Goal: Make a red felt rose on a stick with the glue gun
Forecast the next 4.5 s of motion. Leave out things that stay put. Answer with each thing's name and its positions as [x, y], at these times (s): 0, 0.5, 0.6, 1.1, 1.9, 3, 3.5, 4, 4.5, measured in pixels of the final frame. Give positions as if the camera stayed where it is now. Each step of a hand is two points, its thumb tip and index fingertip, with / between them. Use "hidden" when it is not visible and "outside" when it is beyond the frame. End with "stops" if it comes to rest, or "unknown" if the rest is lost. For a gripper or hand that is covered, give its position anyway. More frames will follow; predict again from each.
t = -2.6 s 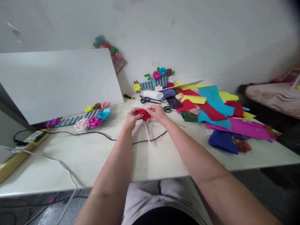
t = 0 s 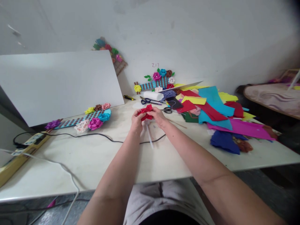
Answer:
right hand: [147, 113]/[147, 110] [150, 113]/[149, 110] [150, 111]/[149, 110] [152, 110]/[151, 111] [153, 108]/[151, 110] [153, 109]/[153, 111] [166, 114]/[164, 114] [168, 119]/[167, 118] [166, 121]/[169, 117]

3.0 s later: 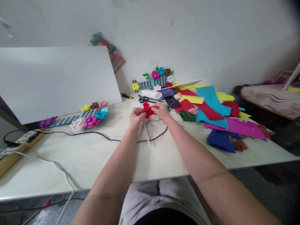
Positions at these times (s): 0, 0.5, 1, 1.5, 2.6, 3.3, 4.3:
thin wooden stick: [174, 122] [173, 122] [172, 122] [171, 121] [159, 110] stops
left hand: [147, 112]/[142, 111] [141, 111]/[135, 110] [142, 111]/[136, 110] [142, 112]/[137, 111] [144, 114]/[140, 112] stops
right hand: [151, 108]/[151, 110] [164, 113]/[162, 113] [166, 118]/[165, 117] [163, 120]/[167, 116] [155, 107]/[158, 111] [153, 108]/[150, 107] [153, 108]/[148, 105]

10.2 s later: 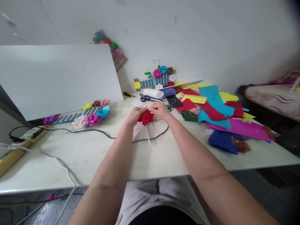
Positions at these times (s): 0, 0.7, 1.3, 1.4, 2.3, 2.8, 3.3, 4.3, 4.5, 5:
left hand: [149, 107]/[145, 114] [148, 106]/[145, 113] [148, 108]/[144, 115] [148, 109]/[144, 115] [146, 108]/[144, 112] [147, 106]/[143, 112] [146, 108]/[143, 114] [144, 109]/[144, 112] stops

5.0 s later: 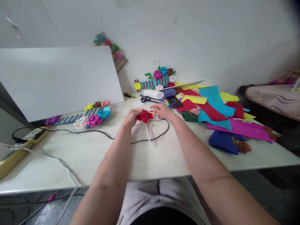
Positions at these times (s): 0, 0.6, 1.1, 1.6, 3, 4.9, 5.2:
right hand: [152, 109]/[149, 110] [152, 115]/[154, 117] [154, 116]/[155, 117] [153, 116]/[155, 117] [151, 113]/[147, 111] stops

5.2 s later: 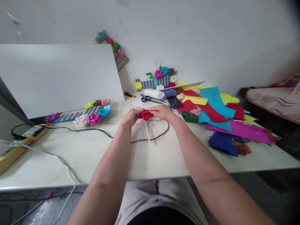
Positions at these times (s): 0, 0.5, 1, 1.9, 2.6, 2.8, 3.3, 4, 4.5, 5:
red felt rose: [145, 115] [144, 113] [146, 112] [146, 111] [140, 108] [138, 108] stops
thin wooden stick: [150, 111] [152, 110] [153, 109] [154, 108] [157, 108] [162, 109] [171, 114] [175, 122] hidden hidden
white hot glue gun: [149, 120] [149, 120] [149, 120] [149, 120] [149, 120] [149, 120] [149, 120] [148, 117] [159, 112] [160, 102]
left hand: [143, 111]/[144, 112] [141, 103]/[144, 109] [146, 114]/[146, 109] [147, 111]/[144, 110] [140, 109]/[138, 106] stops
right hand: [151, 112]/[146, 110] [151, 111]/[145, 108] [152, 109]/[147, 107] [151, 108]/[147, 104] [154, 110]/[149, 103] [156, 110]/[153, 108] [170, 112]/[168, 112] [156, 121]/[152, 114] [161, 114]/[160, 111] [155, 109]/[158, 110]

